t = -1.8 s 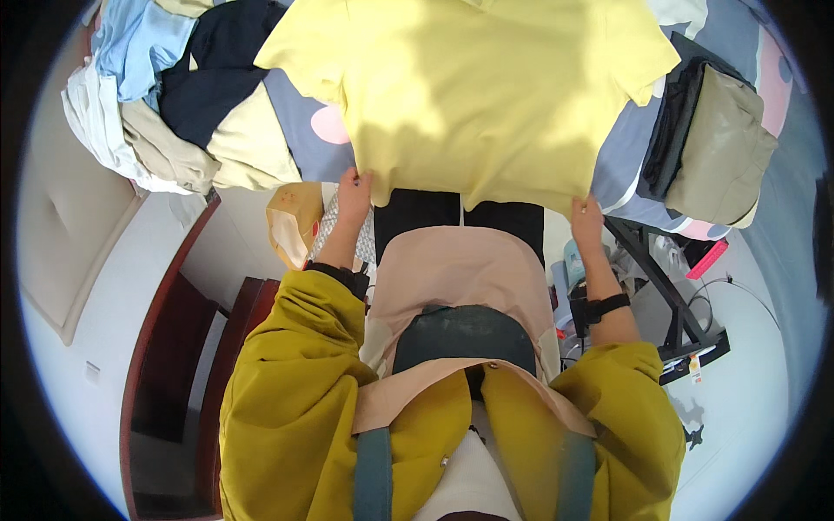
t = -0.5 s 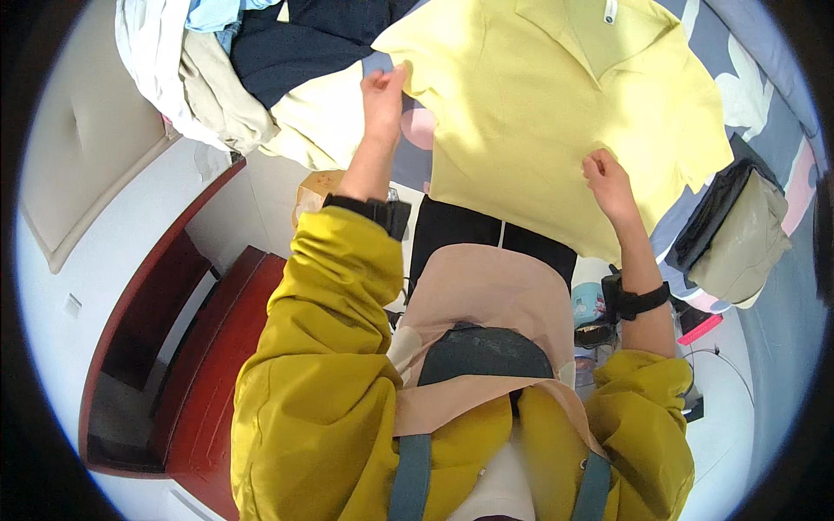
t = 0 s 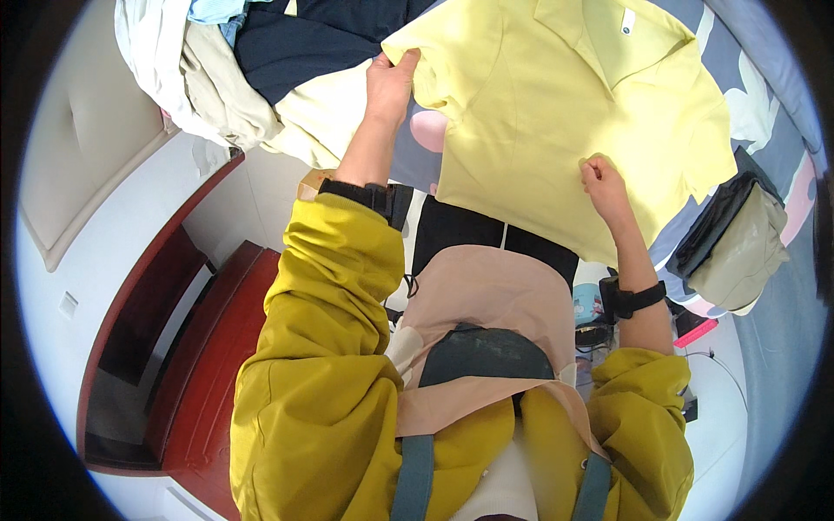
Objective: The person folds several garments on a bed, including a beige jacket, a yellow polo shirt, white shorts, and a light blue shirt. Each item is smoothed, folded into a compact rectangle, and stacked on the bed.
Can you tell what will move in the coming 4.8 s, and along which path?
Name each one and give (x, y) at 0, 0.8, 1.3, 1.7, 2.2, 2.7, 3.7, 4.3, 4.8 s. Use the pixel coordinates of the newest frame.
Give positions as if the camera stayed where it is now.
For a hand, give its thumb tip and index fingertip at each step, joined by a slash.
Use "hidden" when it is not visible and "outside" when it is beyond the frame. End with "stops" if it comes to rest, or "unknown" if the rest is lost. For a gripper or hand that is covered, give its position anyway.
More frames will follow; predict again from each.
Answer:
yellow polo shirt: (560, 115) (567, 121) (562, 124) (568, 120) (588, 121) (579, 129) (609, 142) (570, 124) (578, 123)
left hand: (419, 47)/(418, 48) (425, 51)/(421, 53) (406, 47)/(388, 57) (426, 43)/(420, 44) (457, 30)/(450, 27) (514, 64)/(503, 18) (596, 132)/(596, 108) (599, 264)/(595, 245) (573, 255)/(568, 249)
right hand: (584, 165)/(585, 174) (442, 103)/(455, 103) (429, 124)/(434, 115) (476, 117)/(476, 115) (538, 82)/(536, 87) (610, 159)/(617, 148) (693, 152)/(699, 149) (607, 248)/(598, 244) (702, 111)/(700, 108)

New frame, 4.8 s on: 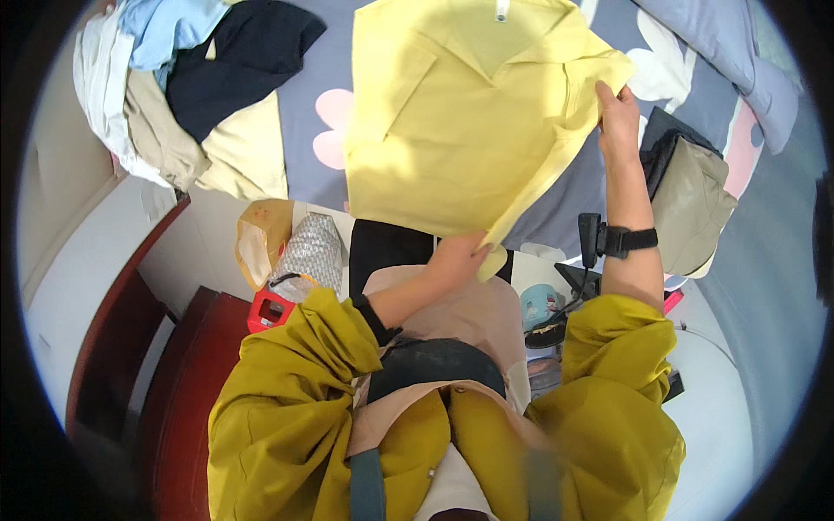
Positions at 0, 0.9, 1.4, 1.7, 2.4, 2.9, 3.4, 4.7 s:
yellow polo shirt: (469, 117) (446, 109) (437, 100) (438, 103) (441, 121) (440, 133) (433, 147) (426, 115)
left hand: (488, 248)/(483, 244) (363, 212)/(365, 210) (399, 99)/(381, 83) (394, 97)/(380, 96) (372, 199)/(364, 186) (367, 224)/(362, 212) (361, 224)/(355, 215) (357, 88)/(364, 94)
right hand: (600, 78)/(600, 77) (482, 100)/(488, 87) (485, 131)/(487, 120) (482, 125)/(480, 117) (435, 265)/(433, 257) (450, 243)/(452, 245) (445, 257)/(444, 257) (501, 132)/(495, 119)

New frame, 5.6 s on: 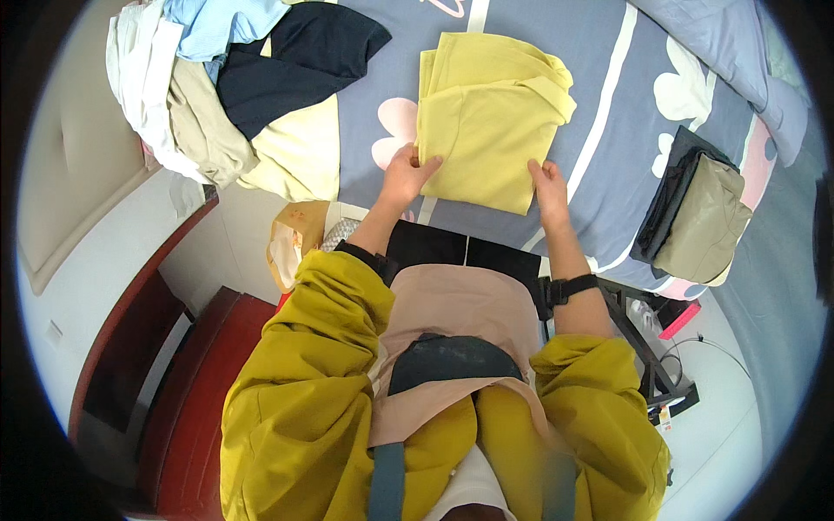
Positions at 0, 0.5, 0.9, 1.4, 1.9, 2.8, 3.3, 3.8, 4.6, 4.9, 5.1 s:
yellow polo shirt: (490, 128) (491, 121) (491, 120) (499, 114) (500, 130) (742, 272) (717, 226) stops
white shorts: (141, 89) (141, 89) (141, 89) (141, 89) (141, 89) (141, 89) (141, 89) (141, 89) (141, 89) (120, 102) (98, 120)
left hand: (438, 162)/(429, 154) (442, 154)/(436, 146) (444, 146)/(437, 134) (456, 131)/(445, 118) (441, 159)/(433, 152) (702, 300)/(698, 259) (585, 231)/(566, 212) (439, 176)/(419, 171) (196, 128)/(209, 128) (176, 114)/(187, 111) (158, 93)/(164, 92)
right hand: (528, 165)/(528, 170) (577, 70)/(563, 66) (567, 122)/(566, 126) (567, 111)/(574, 106) (534, 172)/(534, 163) (733, 297)/(739, 288) (660, 226)/(682, 207) (668, 238)/(682, 225) (583, 206)/(590, 188) (590, 215)/(600, 196) (567, 200)/(577, 183)

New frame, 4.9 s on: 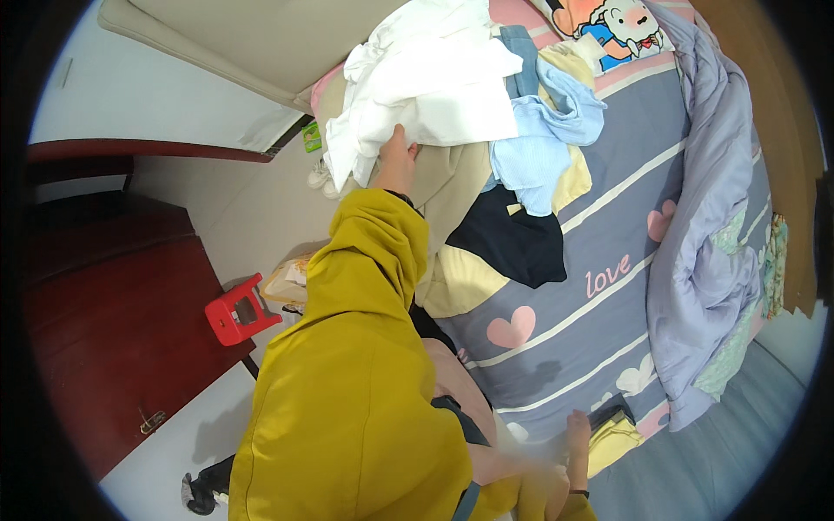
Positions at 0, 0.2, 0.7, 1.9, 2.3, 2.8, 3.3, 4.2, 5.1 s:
white shorts: (427, 85) (427, 83) (542, 228) outside outside (648, 517) outside outside outside
left hand: (396, 126)/(398, 130) (435, 119)/(430, 117) (540, 430)/(545, 421) outside/(559, 501) outside/(650, 498) outside/(678, 509) outside (643, 518)/(652, 498) outside
right hand: (571, 417)/(576, 410) (571, 408)/(575, 402) (577, 336)/(565, 322) (652, 505)/(661, 486) outside/(647, 507) outside/(687, 515) outside outside outside

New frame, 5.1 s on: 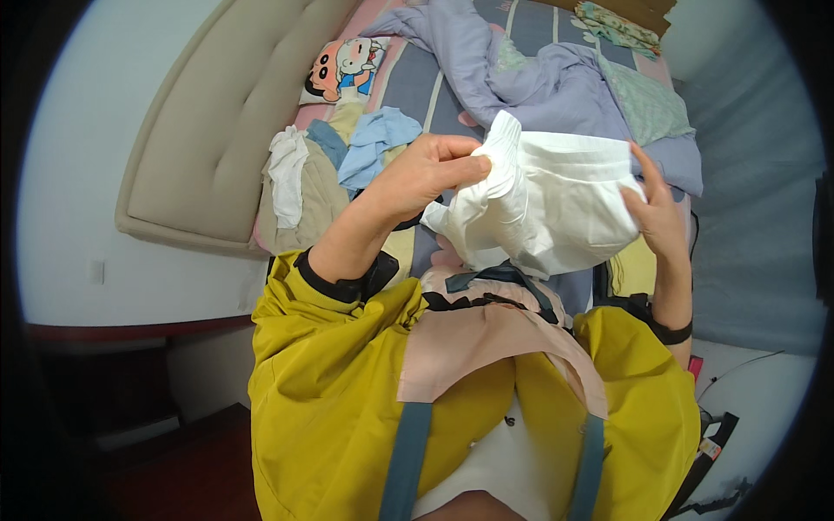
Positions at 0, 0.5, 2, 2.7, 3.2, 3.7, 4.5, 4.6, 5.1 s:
white shorts: (547, 202) (510, 224) (514, 207) (543, 201) (569, 187) (576, 196) (542, 192) (541, 177) (517, 168)
left hand: (486, 166)/(499, 168) (509, 176)/(512, 178) (493, 170)/(489, 163) (487, 153)/(494, 167) (527, 268)/(556, 237) (540, 245)/(545, 234) (536, 193)/(530, 167) (513, 168)/(516, 157) (394, 113)/(398, 122)
right hand: (623, 192)/(625, 149) (525, 201)/(507, 159) (545, 159)/(544, 145) (612, 163)/(608, 152) (617, 154)/(618, 140) (622, 157)/(627, 143) (567, 159)/(567, 131) (586, 150)/(591, 109) (677, 136)/(675, 132)

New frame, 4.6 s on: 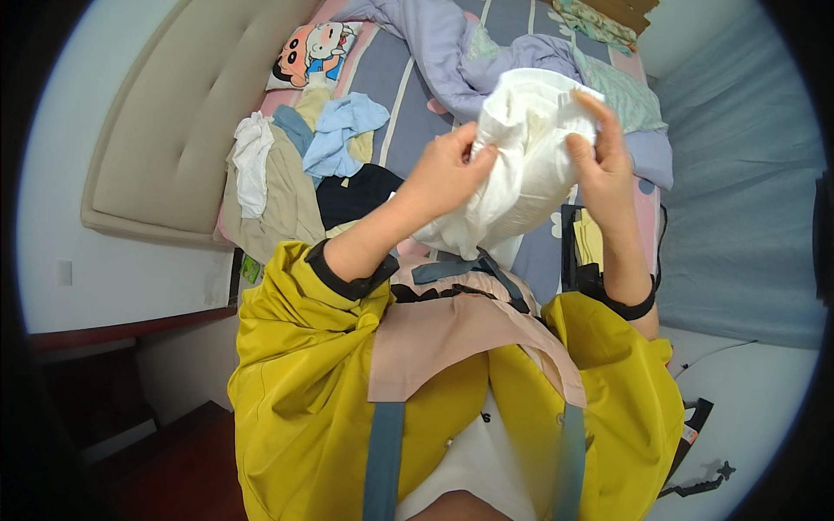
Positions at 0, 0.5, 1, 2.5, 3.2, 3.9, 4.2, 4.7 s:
white shorts: (524, 163) (499, 154) (505, 167) (533, 214) (538, 137) (576, 149) (585, 148) (589, 157)
left hand: (494, 153)/(497, 142) (372, 91)/(374, 102) (387, 129)/(387, 98) (531, 135)/(534, 107) (519, 51)/(500, 26) (522, 101)/(515, 81) (536, 138)/(533, 81) (548, 146)/(541, 100)
right hand: (573, 137)/(580, 97) (661, 130)/(658, 125) (654, 127)/(647, 121) (553, 100)/(532, 74) (631, 97)/(637, 61) (671, 112)/(659, 90) (684, 108)/(661, 86) (686, 121)/(662, 98)

